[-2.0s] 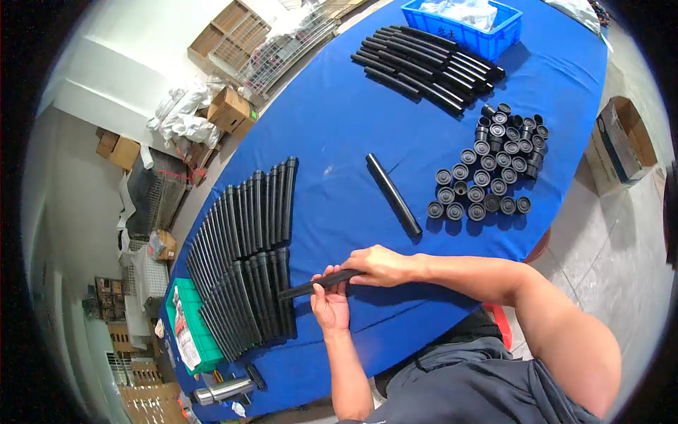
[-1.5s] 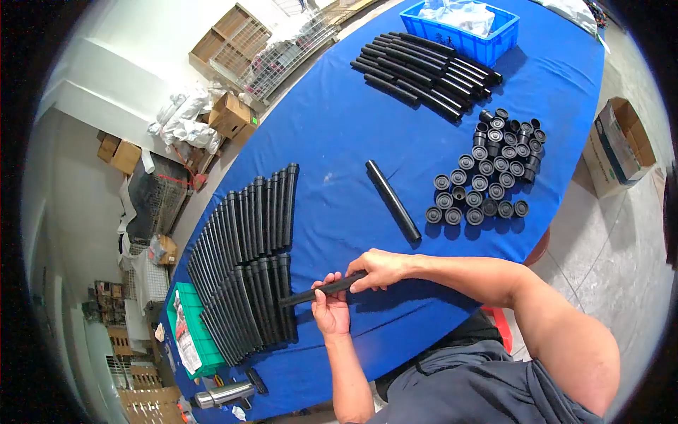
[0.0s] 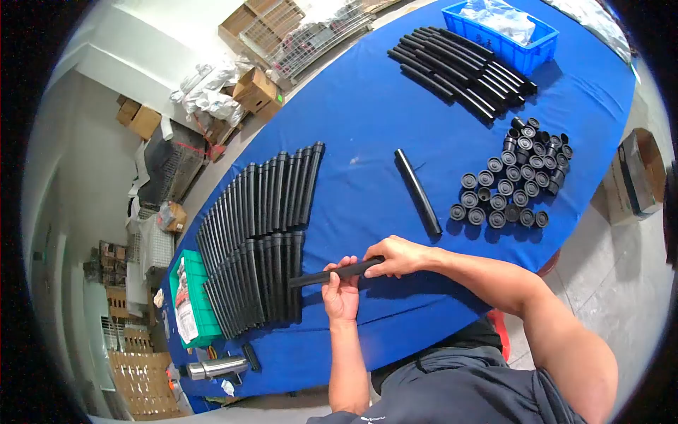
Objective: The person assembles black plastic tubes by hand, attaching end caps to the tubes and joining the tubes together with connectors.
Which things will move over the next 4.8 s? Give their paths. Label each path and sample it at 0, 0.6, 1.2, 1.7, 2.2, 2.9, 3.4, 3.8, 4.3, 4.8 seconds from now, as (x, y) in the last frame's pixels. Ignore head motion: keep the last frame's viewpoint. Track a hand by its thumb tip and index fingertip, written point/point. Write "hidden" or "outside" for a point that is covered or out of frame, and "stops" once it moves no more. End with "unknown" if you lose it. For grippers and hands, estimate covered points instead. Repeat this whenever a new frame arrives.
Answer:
right hand: (374, 277)/(374, 271) (371, 274)/(371, 264) (371, 271)/(370, 262) (367, 271)/(364, 258) (370, 272)/(367, 262) (364, 267)/(356, 252) (372, 274)/(370, 265) (369, 270)/(362, 255) (374, 273)/(371, 266) (367, 268)/(361, 252)

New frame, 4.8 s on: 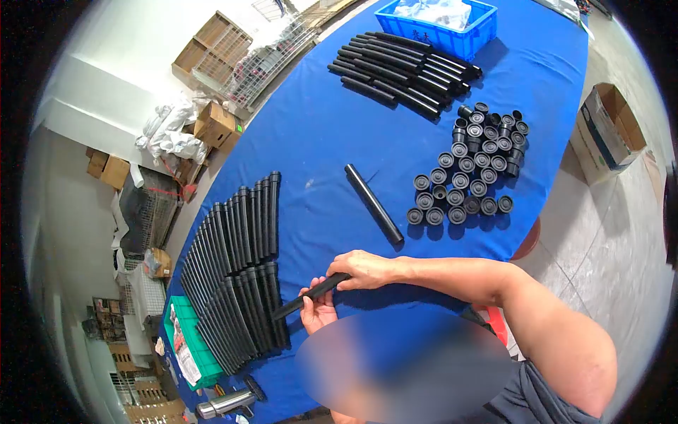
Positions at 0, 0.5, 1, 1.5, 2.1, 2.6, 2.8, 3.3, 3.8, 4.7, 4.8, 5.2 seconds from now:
black plastic tube with end cap: (311, 295) (314, 298) (325, 317) (286, 305) (282, 293) (285, 303) stops
black plastic tube: (374, 205) (374, 205) (374, 205) (374, 205) (374, 205) (374, 205) (374, 205) (374, 205) (374, 205) (323, 213) (310, 242) (331, 301)
round black end cap: (414, 216) (414, 216) (414, 216) (414, 216) (414, 216) (414, 216) (414, 216) (367, 214) (324, 226) stops
left hand: (306, 299)/(305, 289) (276, 325)/(276, 315) (336, 320)/(324, 308) (291, 306)/(279, 301) (288, 296)/(274, 290) (322, 264)/(308, 254) (403, 233)/(392, 216) (376, 219)/(361, 201) (330, 229)/(308, 208) (333, 207)/(328, 202) (318, 233)/(313, 232) (336, 302)/(326, 297)
right hand: (335, 287)/(327, 272) (340, 287)/(336, 281) (347, 301)/(344, 296) (335, 290)/(325, 264) (336, 288)/(327, 272) (345, 296)/(344, 289) (346, 295)/(340, 288) (335, 294)/(332, 288) (346, 298)/(348, 290) (343, 296)/(341, 288) (345, 296)/(333, 287) (347, 320)/(324, 303)

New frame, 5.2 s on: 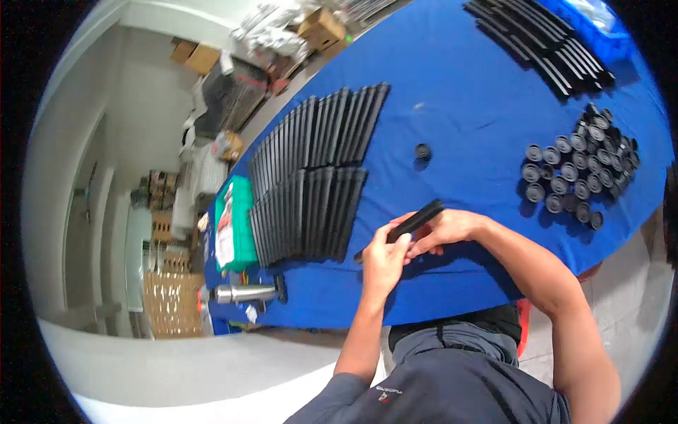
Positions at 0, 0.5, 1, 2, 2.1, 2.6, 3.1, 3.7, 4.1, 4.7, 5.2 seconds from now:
black plastic tube: (400, 230) (401, 240) (402, 248) (402, 262) (404, 259) (383, 254) (396, 250) (396, 258) (397, 260) (399, 254) (395, 253)
left hand: (407, 233)/(398, 224) (401, 247)/(395, 239) (399, 259)/(383, 239) (395, 270)/(399, 263) (402, 272)/(401, 260) (367, 262)/(376, 252) (395, 252)/(380, 242) (397, 269)/(387, 254) (400, 273)/(393, 261) (395, 264)/(392, 256) (381, 255)/(403, 247)
right hand: (412, 256)/(394, 229) (413, 246)/(393, 225) (417, 252)/(398, 237) (424, 264)/(400, 255) (422, 265)/(401, 255) (416, 261)/(395, 244) (416, 245)/(403, 239) (422, 262)/(397, 252) (421, 260)/(396, 251) (417, 261)/(394, 249) (414, 251)/(403, 243)

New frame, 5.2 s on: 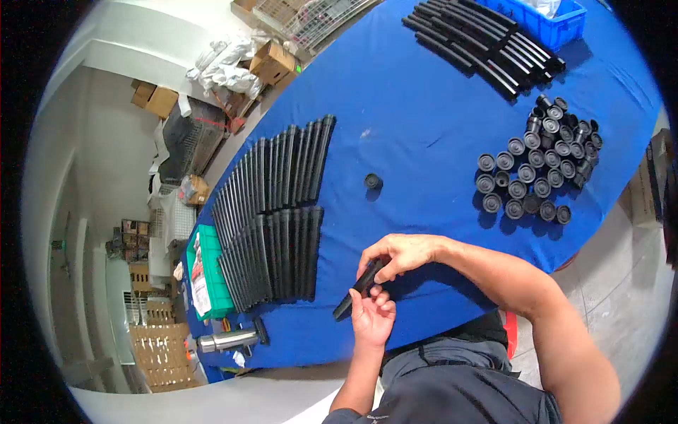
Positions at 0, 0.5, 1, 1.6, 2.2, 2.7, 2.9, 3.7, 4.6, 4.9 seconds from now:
black plastic tube: (359, 287) (348, 197) (360, 219) (339, 194) (344, 198) (342, 198) (342, 199) (342, 201) (347, 195) (352, 195)
round black end cap: (373, 182) (373, 182) (384, 203) (408, 170) (401, 187) (401, 187) (399, 189) (399, 192) (404, 195) (411, 193)
left hand: (346, 291)/(366, 280) (353, 194)/(363, 184) (382, 225)/(378, 201) (347, 191)/(355, 185) (359, 192)/(349, 182) (360, 192)/(351, 187) (362, 192)/(353, 189) (364, 193)/(356, 192) (339, 192)/(339, 187) (345, 192)/(347, 189)
right hand: (375, 284)/(364, 278) (395, 176)/(390, 177) (379, 212)/(380, 189) (395, 177)/(398, 164) (389, 197)/(387, 180) (391, 199)/(390, 182) (389, 200)/(388, 183) (387, 203)/(386, 187) (388, 208)/(389, 188) (390, 204)/(393, 187)

